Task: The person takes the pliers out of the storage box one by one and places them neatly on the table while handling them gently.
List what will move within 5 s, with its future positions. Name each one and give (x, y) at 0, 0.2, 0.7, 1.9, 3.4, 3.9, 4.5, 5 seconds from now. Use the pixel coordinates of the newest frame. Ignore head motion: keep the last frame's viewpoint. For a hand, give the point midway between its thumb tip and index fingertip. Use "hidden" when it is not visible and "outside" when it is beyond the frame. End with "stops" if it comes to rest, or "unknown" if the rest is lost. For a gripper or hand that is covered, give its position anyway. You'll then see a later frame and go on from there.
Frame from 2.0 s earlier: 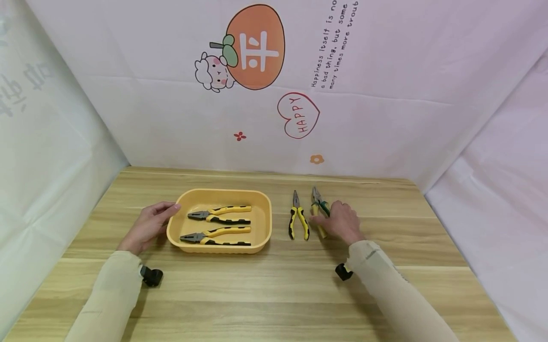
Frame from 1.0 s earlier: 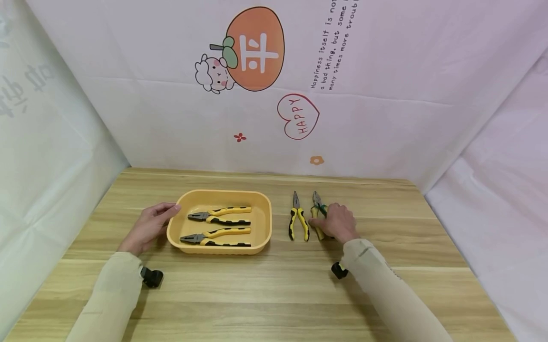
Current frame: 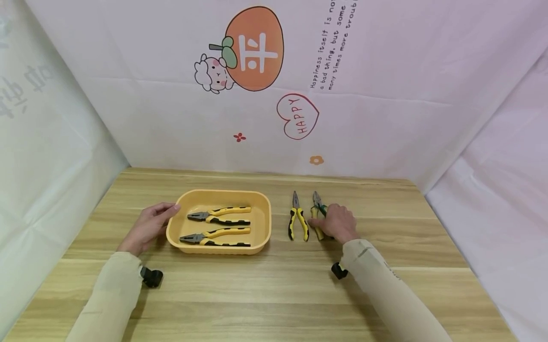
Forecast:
right hand: (323, 222) (323, 223) (324, 220) (313, 202) (276, 202) (257, 203) (235, 205) (230, 213)

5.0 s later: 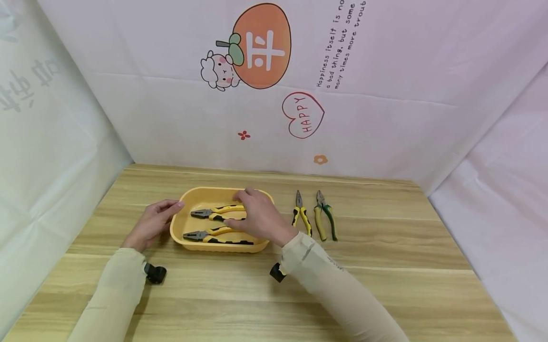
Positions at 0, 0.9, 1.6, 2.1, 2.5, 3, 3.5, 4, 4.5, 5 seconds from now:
yellow and black combination pliers: (218, 235) (218, 235) (217, 234) (218, 235) (220, 233) (220, 233) (220, 233) (222, 230) (222, 226) (223, 215)
right hand: (234, 212) (232, 231) (234, 234) (234, 235) (235, 234) (236, 235) (234, 233) (232, 231) (233, 227) (233, 219)

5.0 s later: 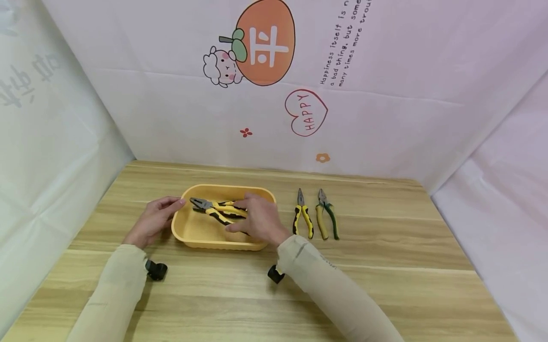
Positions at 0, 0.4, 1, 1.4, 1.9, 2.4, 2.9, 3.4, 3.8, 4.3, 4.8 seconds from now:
yellow and black combination pliers: (224, 213) (224, 205) (229, 202) (243, 202) (252, 202) (263, 201) (274, 201) (288, 200) (298, 200) (308, 201) (318, 201)
right hand: (234, 217) (235, 211) (241, 209) (254, 207) (264, 206) (273, 206) (284, 207) (296, 207) (307, 207) (316, 206) (327, 207)

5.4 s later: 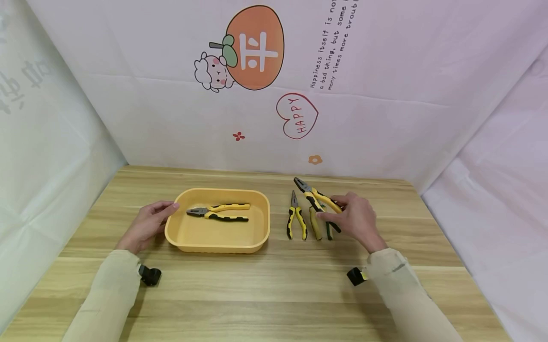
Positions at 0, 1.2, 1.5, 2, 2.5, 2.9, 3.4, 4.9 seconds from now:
yellow and black combination pliers: (319, 200) (335, 202) (339, 202) (344, 206) (349, 208) (350, 209) (350, 211) (345, 213)
right hand: (328, 207) (344, 208) (347, 209) (353, 211) (357, 214) (359, 216) (359, 217) (351, 226)

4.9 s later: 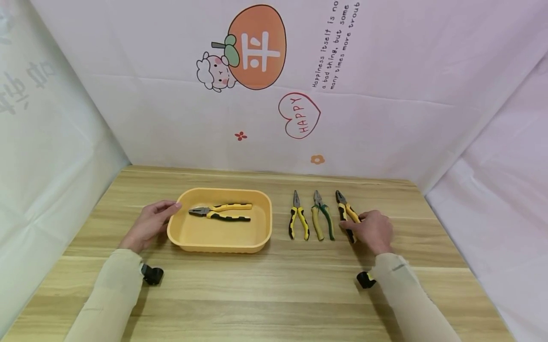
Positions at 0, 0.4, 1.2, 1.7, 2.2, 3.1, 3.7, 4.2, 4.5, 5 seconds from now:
right hand: (353, 227) (354, 228) (354, 228) (353, 228) (354, 223) (344, 205) (320, 201) (302, 200) (291, 201) (268, 204)

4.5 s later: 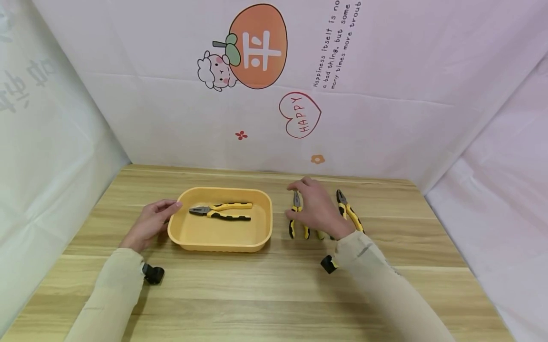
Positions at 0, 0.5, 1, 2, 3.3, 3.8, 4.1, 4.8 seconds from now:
right hand: (292, 200) (269, 204) (250, 207) (229, 213) (226, 215) stops

